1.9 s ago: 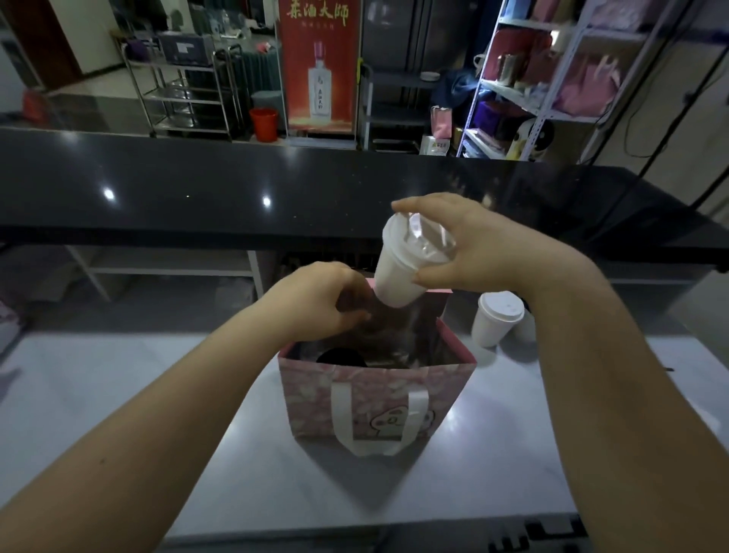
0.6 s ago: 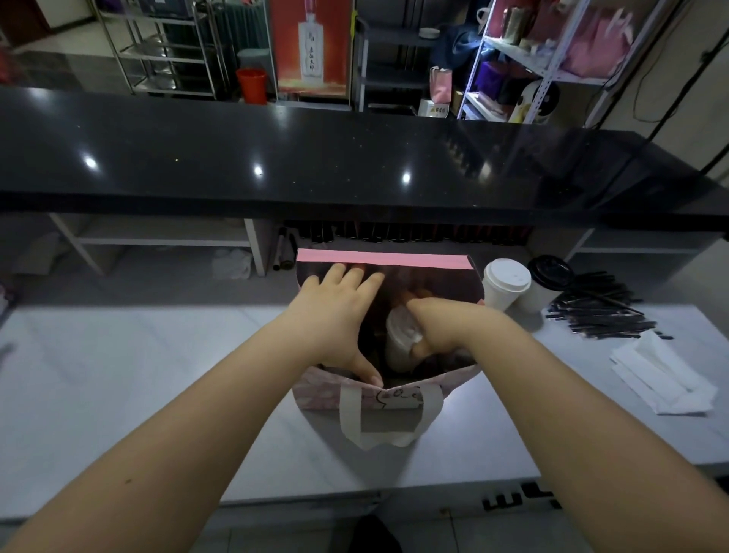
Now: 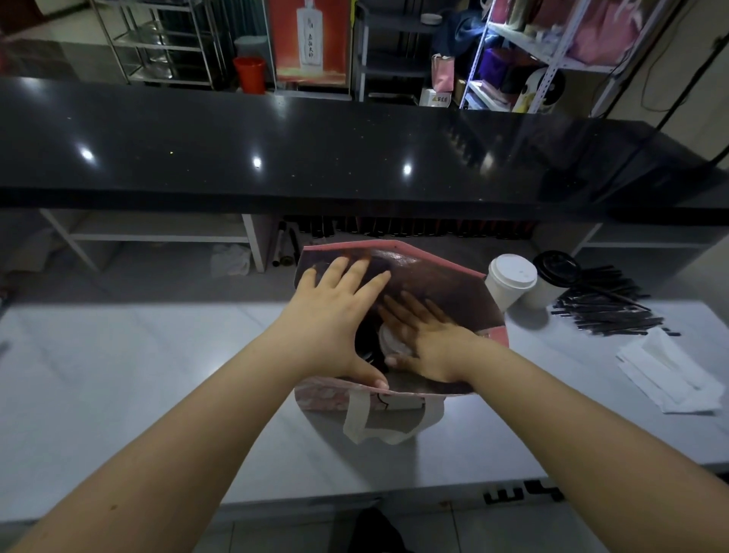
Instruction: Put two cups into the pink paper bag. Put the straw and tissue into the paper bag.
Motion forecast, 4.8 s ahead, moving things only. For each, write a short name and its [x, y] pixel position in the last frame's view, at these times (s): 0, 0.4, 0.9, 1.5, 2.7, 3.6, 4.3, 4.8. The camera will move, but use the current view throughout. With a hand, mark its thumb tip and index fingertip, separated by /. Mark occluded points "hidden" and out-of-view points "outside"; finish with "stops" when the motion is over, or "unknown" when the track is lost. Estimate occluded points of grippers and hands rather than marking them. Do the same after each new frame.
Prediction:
pink cat-print bag: [396, 342] [397, 340] [381, 343] stops
left hand: [386, 379]/[387, 264] [390, 375]/[384, 259] [377, 309]/[371, 256] [572, 301]/[568, 262] [705, 433]/[696, 403] [611, 316]/[602, 303] [610, 301]/[599, 287] [606, 310]/[596, 296]
right hand: [386, 357]/[378, 302] [386, 358]/[382, 307] [401, 329]/[390, 294] [621, 341]/[609, 303] outside [647, 306]/[635, 297] [625, 280]/[620, 280] [601, 290]/[589, 281]

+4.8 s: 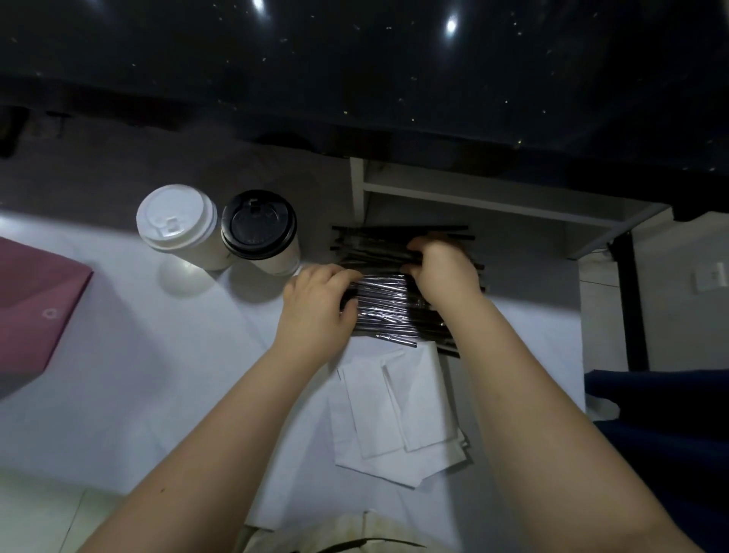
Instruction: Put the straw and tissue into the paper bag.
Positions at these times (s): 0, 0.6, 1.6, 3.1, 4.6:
wrapped black straws: [393, 251] [401, 243] [391, 251] outside hidden
left hand: [351, 301]/[355, 275] [348, 297]/[352, 268] [339, 309]/[341, 272] outside outside
right hand: [406, 263]/[405, 244] [416, 261]/[414, 252] [394, 272]/[408, 284] outside outside

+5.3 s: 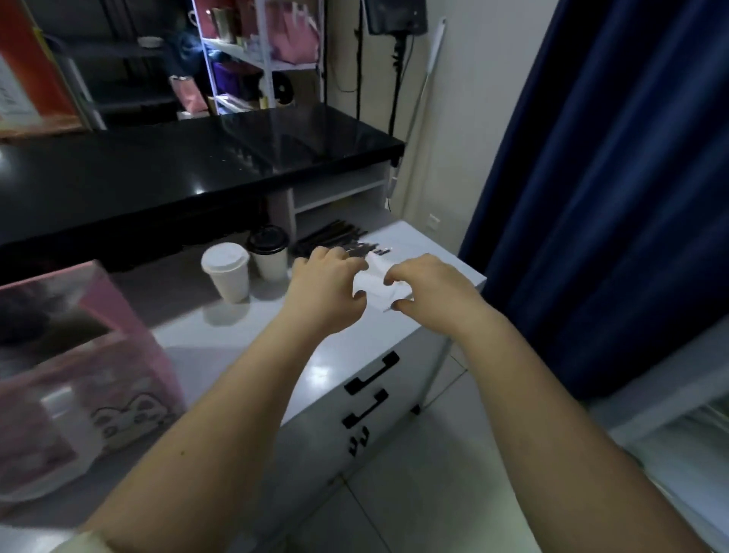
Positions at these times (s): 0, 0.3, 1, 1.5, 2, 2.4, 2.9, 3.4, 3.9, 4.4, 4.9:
white folded tissue: [382, 271] [382, 271] [382, 271] [378, 268] [375, 260] [376, 248] [330, 321] outside outside outside outside
left hand: [363, 288]/[366, 258] [408, 313]/[407, 293] [374, 278]/[368, 272] [359, 262]/[356, 255] [352, 262]/[344, 253] [350, 274]/[338, 264] [327, 367]/[303, 361] outside outside outside outside
right hand: [391, 301]/[384, 279] [442, 313]/[432, 297] [404, 279]/[397, 270] [380, 275]/[384, 265] [381, 261]/[385, 257] [381, 245]/[382, 240] [340, 307]/[338, 310] [229, 516]/[216, 530] outside outside outside

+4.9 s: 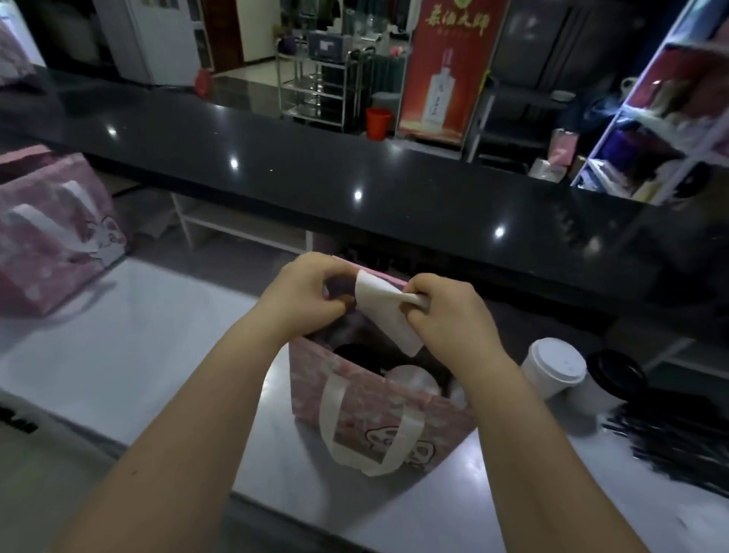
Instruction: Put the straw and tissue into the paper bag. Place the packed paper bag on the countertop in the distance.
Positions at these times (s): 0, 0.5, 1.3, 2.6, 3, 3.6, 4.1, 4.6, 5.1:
pink cat-print bag: [382, 388] [382, 388] [382, 388] [380, 380] [379, 372] [381, 376] [382, 367] [380, 376] [384, 374]
white folded tissue: [390, 310] [396, 309] [400, 365] hidden hidden hidden hidden hidden hidden
left hand: [349, 302]/[367, 276] [351, 323]/[376, 263] [340, 303]/[351, 272] [319, 345]/[319, 336] [326, 321]/[323, 316] [328, 314]/[325, 298] [321, 310]/[304, 297] [330, 318]/[334, 308] [355, 318]/[340, 305]
right hand: [409, 299]/[402, 299] [413, 306]/[402, 304] [434, 318]/[430, 304] [455, 378]/[455, 380] [450, 351]/[449, 352] [461, 344]/[465, 328] [458, 337]/[484, 330] [467, 350]/[457, 341] [446, 333]/[458, 309]

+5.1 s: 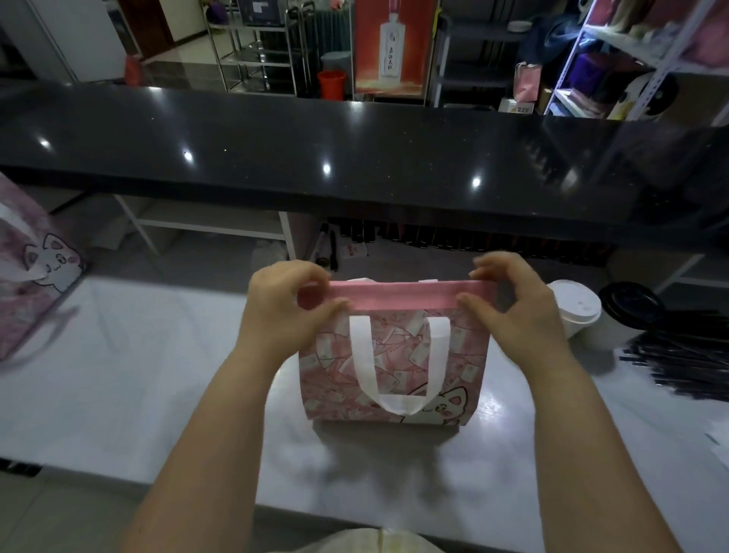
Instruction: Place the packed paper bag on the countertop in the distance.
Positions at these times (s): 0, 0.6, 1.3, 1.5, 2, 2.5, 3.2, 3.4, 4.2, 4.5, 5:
pink cat-print bag: [394, 353] [400, 362] [396, 361] [393, 339] [391, 332] [387, 324] [387, 328] [384, 331] [260, 307] [29, 328] hidden
left hand: [353, 301]/[333, 289] [386, 298]/[394, 301] [311, 301]/[324, 295] [311, 279]/[326, 275] [310, 274]/[312, 263] [307, 357]/[311, 345] [312, 376]/[308, 371] [311, 377]/[309, 375] [172, 384]/[168, 380] outside unknown
right hand: [457, 298]/[466, 269] [423, 303]/[418, 308] [476, 298]/[463, 296] [477, 290]/[460, 282] [480, 277]/[476, 262] [445, 355]/[451, 344] [442, 381]/[446, 373] [438, 381]/[442, 380] [350, 317]/[347, 310] [166, 304]/[157, 297] outside

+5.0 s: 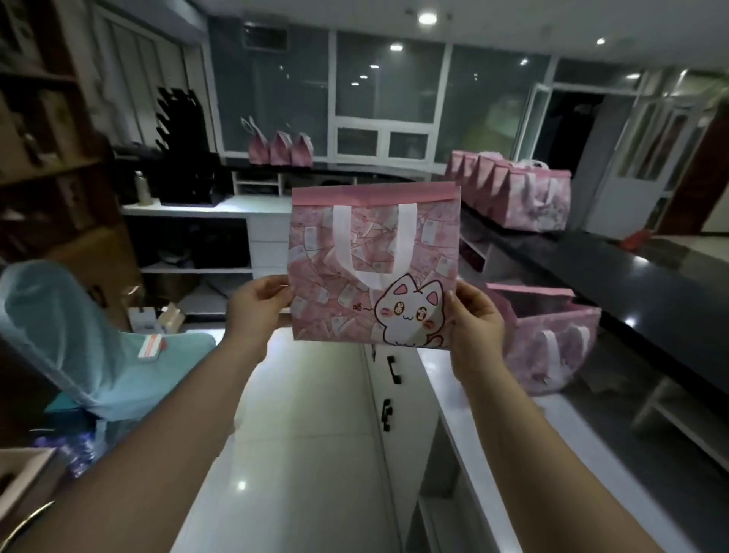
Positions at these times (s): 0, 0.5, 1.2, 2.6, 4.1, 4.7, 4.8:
pink cat-print bag: [374, 266] [302, 199] [334, 125] [309, 121] [332, 144] stops
left hand: [294, 286]/[294, 280] [249, 214]/[249, 209] [298, 131]/[295, 127] [289, 126]/[288, 123] [331, 152]/[331, 150] [329, 152]/[324, 147] [329, 153]/[325, 148]
right hand: [445, 294]/[444, 287] [348, 214]/[347, 209] [364, 134]/[366, 135] [329, 127]/[328, 126] [332, 157]/[338, 147] [330, 151]/[337, 149] [331, 152]/[336, 148]

